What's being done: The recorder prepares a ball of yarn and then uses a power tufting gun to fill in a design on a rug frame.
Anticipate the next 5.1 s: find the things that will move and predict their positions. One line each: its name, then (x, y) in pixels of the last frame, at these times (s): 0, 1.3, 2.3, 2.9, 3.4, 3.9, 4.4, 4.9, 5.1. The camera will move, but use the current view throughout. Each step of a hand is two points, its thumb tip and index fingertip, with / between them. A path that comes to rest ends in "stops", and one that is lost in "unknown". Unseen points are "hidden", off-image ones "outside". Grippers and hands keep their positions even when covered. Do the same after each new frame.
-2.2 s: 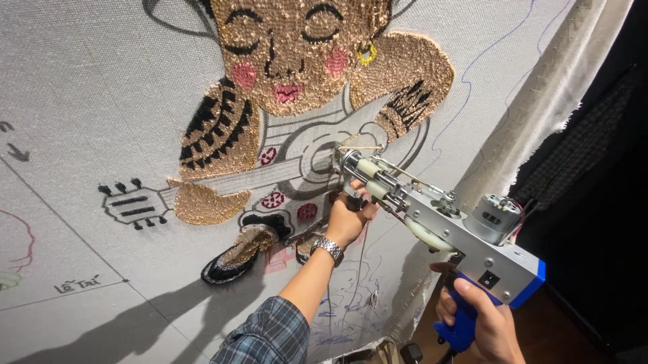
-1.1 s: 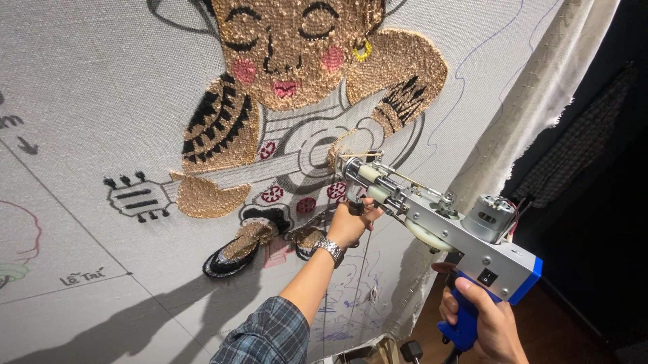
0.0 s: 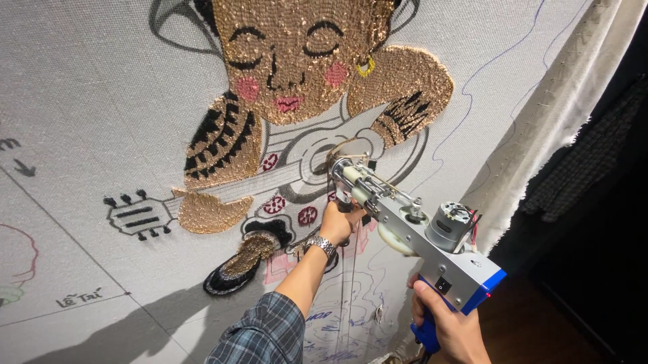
silver and blue tufting gun: (427, 243) (484, 259) (481, 258) (460, 255) (464, 258) (458, 252) (430, 244) stops
left hand: (369, 209)/(363, 212) (393, 215)/(389, 213) (328, 174)/(326, 170) (381, 231)/(364, 220) (387, 232)/(373, 221) (389, 233)/(371, 220) (369, 215)/(357, 206) (368, 206)/(361, 202) (372, 203)/(364, 197)
right hand: (419, 284)/(414, 285) (492, 307)/(462, 285) (492, 305)/(477, 279) (469, 302)/(450, 285) (472, 305)/(456, 287) (467, 297)/(455, 280) (424, 286)/(418, 276) (415, 280)/(410, 280) (418, 279)/(413, 280)

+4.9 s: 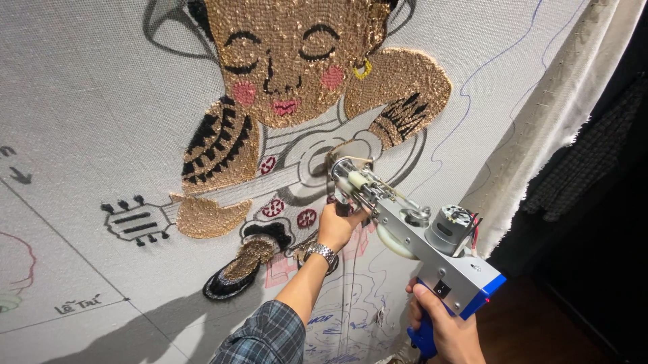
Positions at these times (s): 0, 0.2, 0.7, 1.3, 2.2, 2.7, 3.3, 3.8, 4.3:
silver and blue tufting gun: (427, 245) (430, 245) (440, 245) (483, 262) (484, 265) (475, 262) stops
left hand: (369, 211)/(362, 207) (373, 208)/(365, 202) (371, 211)/(363, 201) (395, 226)/(391, 230) (334, 172)/(332, 169) (339, 176)/(336, 167) (341, 182)/(333, 173) (333, 175)/(330, 171) (337, 180)/(330, 174)
right hand: (418, 288)/(413, 287) (421, 287)/(416, 287) (431, 291)/(419, 282) (492, 309)/(461, 294) (491, 311)/(462, 294) (485, 311)/(472, 281) (483, 308)/(466, 288) (485, 311)/(463, 292) (486, 312)/(472, 284)

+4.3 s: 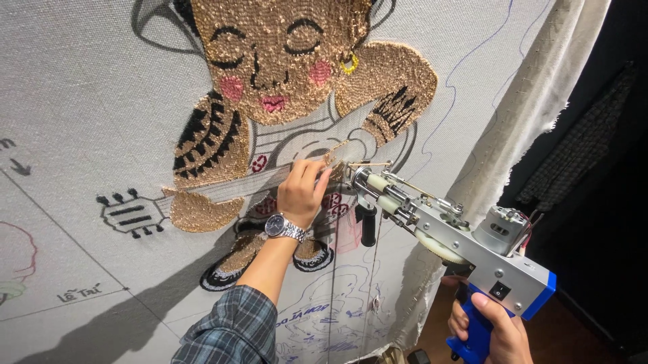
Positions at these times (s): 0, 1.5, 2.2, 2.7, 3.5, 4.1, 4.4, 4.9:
left hand: (329, 171)/(322, 166) (333, 182)/(324, 177) (317, 174)/(314, 172) (323, 169)/(320, 168) (327, 170)/(320, 169) (334, 199)/(326, 201) (330, 168)/(325, 156) (326, 162)/(321, 152)
right hand: (477, 295)/(464, 269) (475, 294)/(451, 275) (475, 293)/(454, 279) (476, 295)/(461, 266) (478, 295)/(462, 266) (478, 294)/(459, 270) stops

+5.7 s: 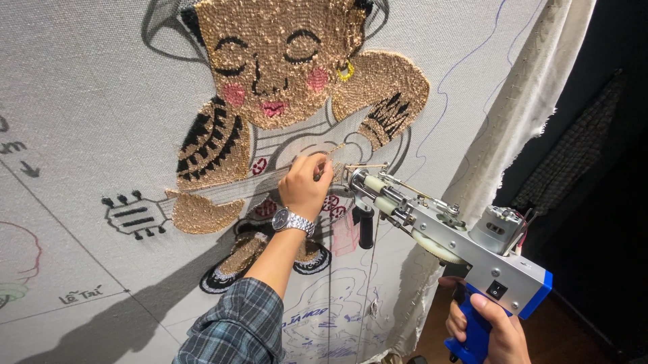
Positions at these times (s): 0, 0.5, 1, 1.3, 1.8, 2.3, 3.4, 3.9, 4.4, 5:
silver and blue tufting gun: (463, 250) (462, 249) (458, 246) (455, 246) (455, 245) (453, 244) (416, 236) (422, 230) (437, 232) (472, 243)
left hand: (329, 165)/(325, 161) (329, 159)/(326, 161) (376, 226)/(362, 208) (381, 225)/(373, 216) (377, 223)/(374, 224) (379, 222)/(371, 225) (355, 208)/(355, 206) (359, 198)/(350, 198) (370, 207)/(366, 200) (380, 213)/(381, 213)
right hand: (475, 295)/(455, 273) (475, 295)/(448, 282) (469, 293)/(445, 277) (466, 292)/(456, 266) (467, 291)/(455, 264) (464, 287)/(446, 270) (411, 273)/(404, 278) (416, 266)/(410, 272) (436, 270)/(421, 265) (489, 289)/(460, 275)

